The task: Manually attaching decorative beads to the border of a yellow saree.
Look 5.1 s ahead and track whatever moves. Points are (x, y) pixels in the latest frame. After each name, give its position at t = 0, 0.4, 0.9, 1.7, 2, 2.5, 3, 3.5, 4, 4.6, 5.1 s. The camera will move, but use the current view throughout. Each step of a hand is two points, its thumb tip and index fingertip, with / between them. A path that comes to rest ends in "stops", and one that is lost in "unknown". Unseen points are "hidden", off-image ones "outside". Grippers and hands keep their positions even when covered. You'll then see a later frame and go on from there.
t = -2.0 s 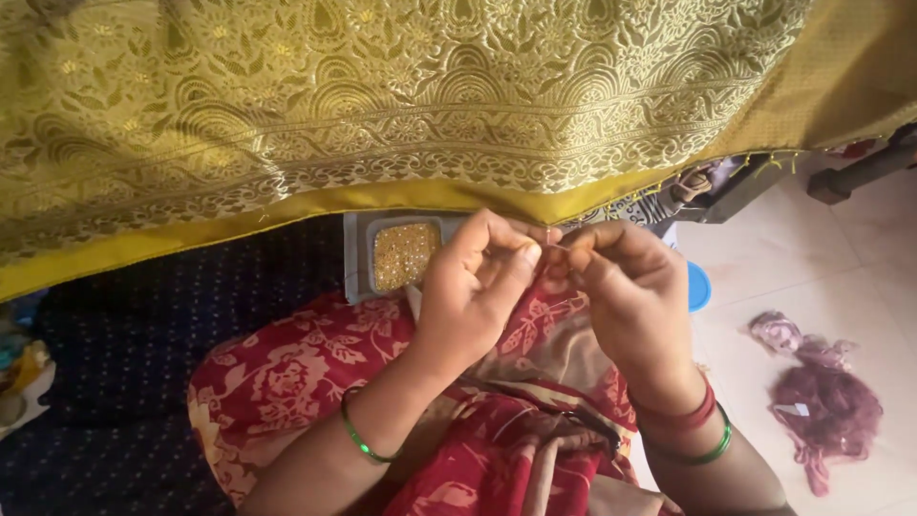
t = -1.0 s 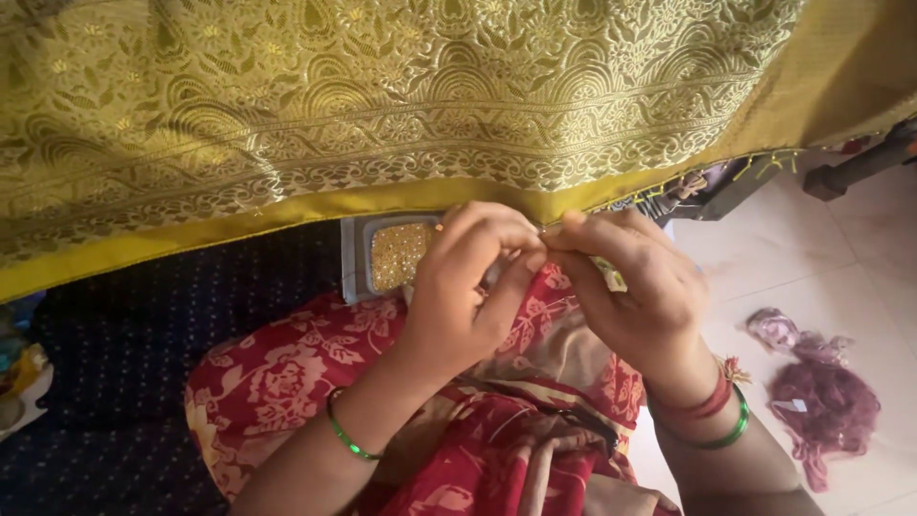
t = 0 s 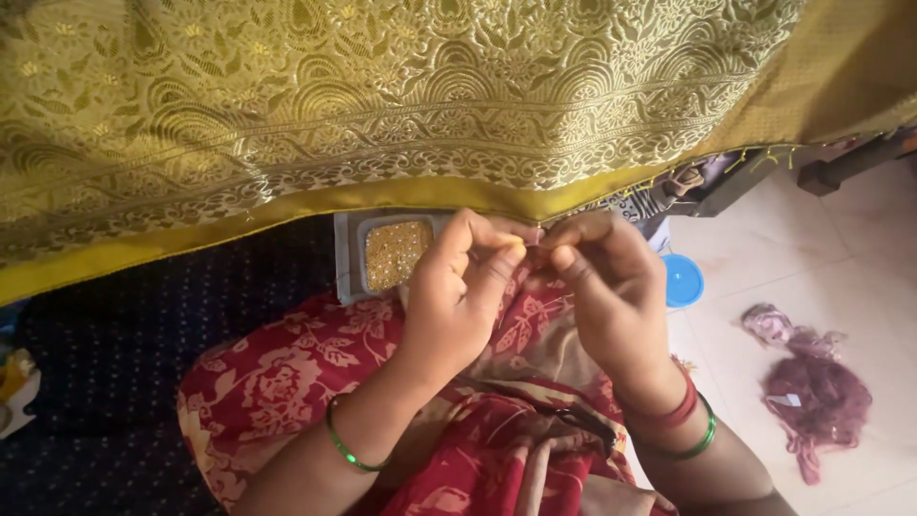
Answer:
black-handled scissors: (542, 403) (542, 403) (558, 410) (601, 300) (552, 364) (525, 386) stops
yellow brocade saree: (451, 107) (463, 100) (454, 89) (429, 101) (431, 120) stops
needle with yellow thread: (536, 247) (547, 239) (558, 306) (558, 306) (558, 306) (590, 292) (630, 287) (599, 294) (556, 293) (527, 303) (529, 310)
left hand: (521, 250)/(513, 251) (516, 226)/(515, 228) (521, 202)/(517, 201) (506, 212)/(498, 211) (540, 243)/(533, 245) (532, 358)/(529, 352) (436, 279)/(439, 273) (403, 250)/(398, 249) (398, 239)/(401, 231) (503, 299)/(516, 288) (505, 300)/(523, 291)
right hand: (561, 254)/(561, 242) (566, 255)/(558, 249) (596, 467)/(580, 418) (611, 361)/(632, 342) (598, 402)/(585, 376) (627, 282)/(618, 265) (666, 287)/(668, 273) (622, 316)/(621, 299) (563, 306)/(559, 294) (547, 328)/(539, 305) (547, 334)/(547, 313)

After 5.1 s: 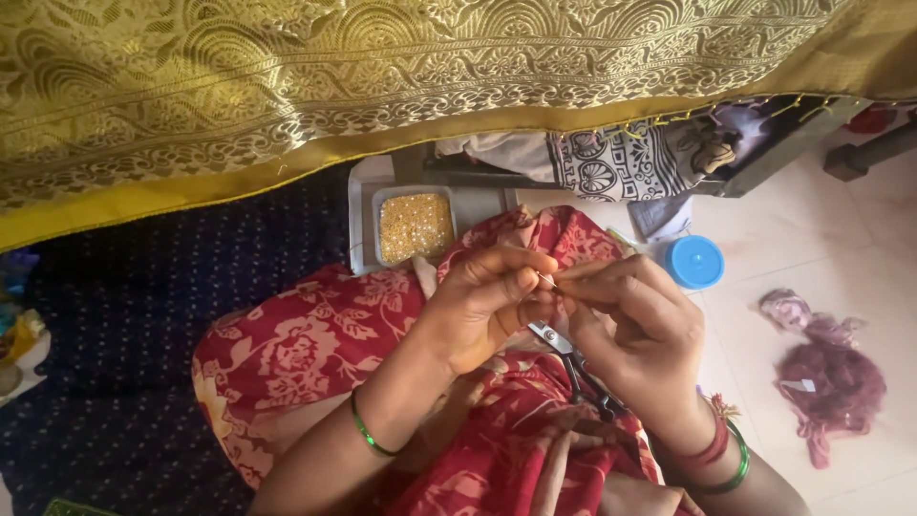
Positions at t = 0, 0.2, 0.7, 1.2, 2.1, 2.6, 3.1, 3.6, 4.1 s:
yellow brocade saree: (461, 69) (461, 69) (461, 69) (483, 74) (462, 87) (473, 82) (472, 84) (478, 81) (461, 90)
needle with yellow thread: (553, 280) (555, 281) (565, 291) (572, 175) (538, 196) (537, 208) (507, 345) (542, 279) (527, 231)
left hand: (523, 273)/(542, 264) (524, 274)/(543, 266) (539, 283)/(552, 277) (523, 176)/(528, 186) (520, 197)/(530, 198) (524, 199)/(522, 197) (519, 193)/(530, 191) (518, 215)/(527, 202) (514, 252)/(521, 237)
right hand: (567, 308)/(569, 285) (569, 309)/(570, 288) (562, 306)/(562, 264) (596, 194)/(589, 177) (541, 211)/(561, 194) (546, 237)/(548, 232) (517, 355)/(513, 348) (558, 295)/(545, 285) (560, 238)/(537, 225)

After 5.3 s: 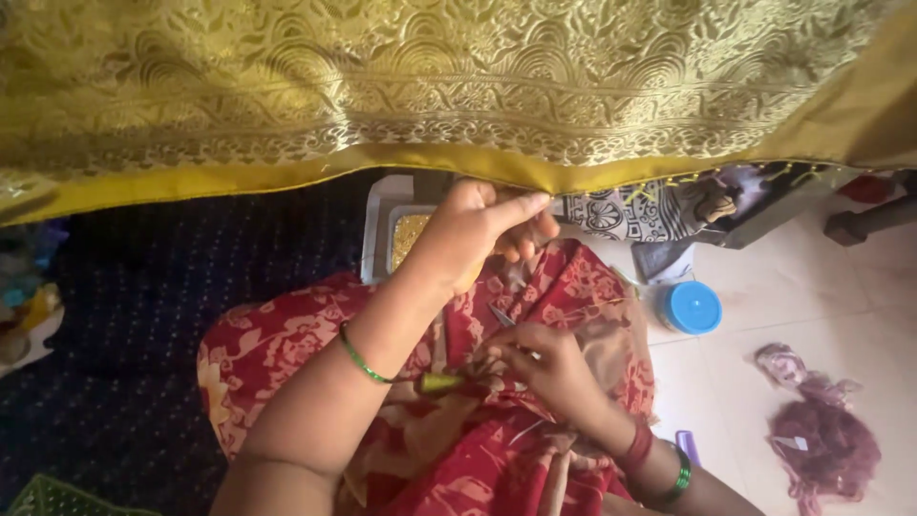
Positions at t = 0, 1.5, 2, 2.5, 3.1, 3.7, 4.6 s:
yellow brocade saree: (502, 93) (535, 86) (579, 83) (552, 94) (575, 72) (547, 67) (543, 76)
needle with yellow thread: (484, 350) hidden (574, 243) (581, 239) (586, 255) (555, 225) (553, 239)
left hand: (537, 199)/(547, 210) (538, 219)/(532, 207) (564, 258)/(563, 250) (544, 242)/(543, 243) (552, 262)/(564, 245) (547, 246)/(541, 233) (544, 250)/(540, 243)
right hand: (498, 352)/(493, 344) (568, 219)/(555, 200) (584, 262)/(586, 248) (604, 238)/(597, 233) (589, 273)/(591, 262) (566, 233)/(594, 208) (562, 259)/(568, 244)

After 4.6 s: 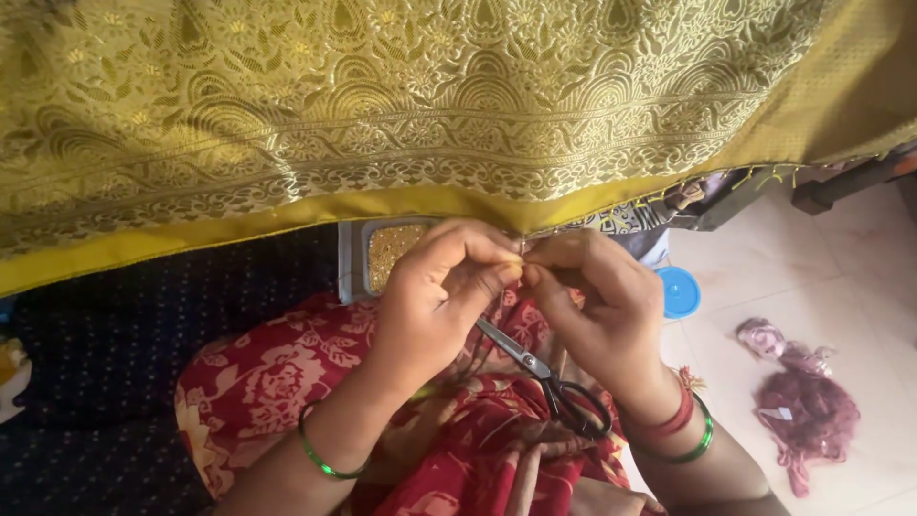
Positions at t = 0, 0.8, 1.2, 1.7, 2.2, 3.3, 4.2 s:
black-handled scissors: (536, 367) (536, 367) (539, 374) (579, 402) (604, 320) (523, 348) (523, 348)
yellow brocade saree: (480, 115) (481, 111) (489, 114) (466, 108) (466, 100) (324, 116) (324, 116)
needle with yellow thread: (521, 258) (532, 250) (547, 284) (562, 316) (562, 316) hidden hidden
left hand: (514, 270)/(509, 263) (487, 247)/(488, 252) (517, 223)/(514, 218) (502, 202)/(500, 195) (498, 223)/(491, 222) (573, 251)/(571, 242) (567, 257)/(573, 254)
right hand: (534, 276)/(538, 260) (563, 256)/(552, 251) (548, 369)/(544, 352) (609, 451)/(600, 420) (604, 392)/(628, 369) (408, 457)/(357, 458) (467, 231)/(462, 219)

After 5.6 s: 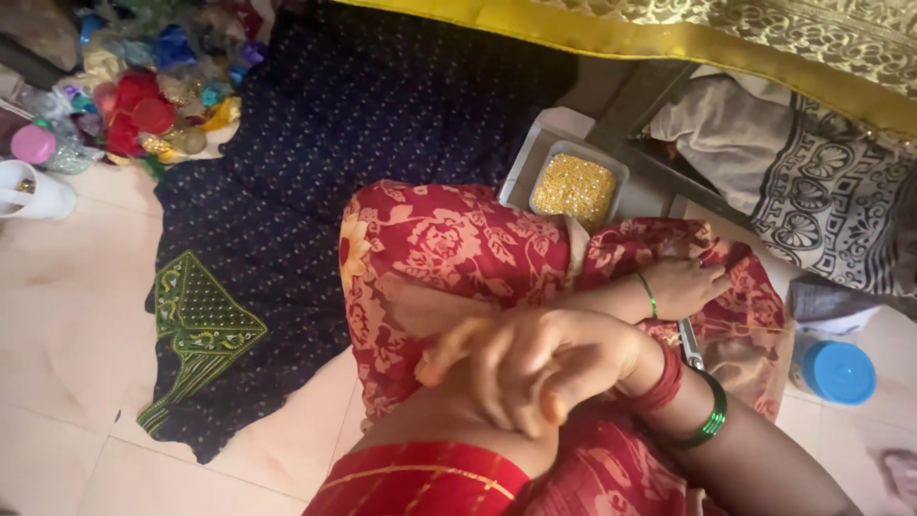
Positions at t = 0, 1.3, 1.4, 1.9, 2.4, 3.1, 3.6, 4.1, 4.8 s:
needle with yellow thread: hidden hidden hidden (678, 297) hidden hidden (697, 275) (694, 286) (865, 287)
small gold bead: hidden hidden hidden hidden hidden hidden (675, 282) (683, 291) (837, 299)
left hand: (704, 289)/(716, 279) (715, 262)/(721, 262) (736, 243)/(741, 238) (551, 203)/(561, 202) (547, 204)/(545, 202) (624, 246)/(633, 239) (656, 276)/(672, 267) (666, 285)/(677, 276) (725, 290)/(726, 294)
right hand: (557, 417)/(528, 435) (750, 281)/(763, 266) (754, 267)/(765, 251) (684, 301)/(681, 303) (723, 293)/(724, 281) (707, 300)/(714, 269) (700, 306)/(704, 284) (697, 317)/(704, 293) (857, 287)/(844, 276)

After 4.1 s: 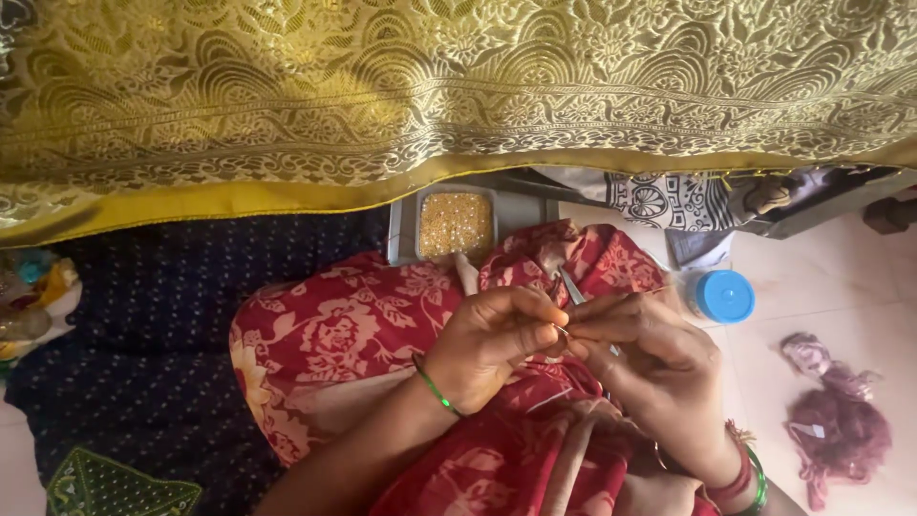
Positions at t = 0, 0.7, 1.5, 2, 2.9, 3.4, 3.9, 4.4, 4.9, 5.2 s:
yellow brocade saree: (513, 89) (513, 89) (513, 89) (513, 89) (513, 89) (513, 89) (513, 89) (513, 89) (513, 89) (527, 103)
needle with yellow thread: (563, 331) (694, 284) (675, 332) (655, 306) (635, 295) (590, 302) (600, 313) (613, 340) (832, 253) (638, 228)
small gold bead: (560, 331) (690, 292) hidden hidden hidden hidden hidden hidden hidden hidden
small gold bead: hidden hidden hidden hidden hidden (578, 298) (591, 312) hidden hidden hidden
left hand: (544, 330)/(551, 318) (599, 314)/(603, 314) (553, 323)/(548, 315) (446, 243)/(446, 238) (448, 234)/(448, 231) (560, 297)/(579, 286) (571, 310)/(591, 299) (596, 330)/(605, 328) (589, 249)/(590, 258) (585, 224)/(577, 239)
right hand: (580, 354)/(577, 330) (701, 276)/(688, 270) (670, 341)/(673, 324) (657, 317)/(655, 306) (648, 305)/(640, 291) (604, 318)/(610, 300) (612, 332)/(619, 314) (604, 349)/(630, 297) (864, 249)/(861, 257) (660, 238)/(661, 224)

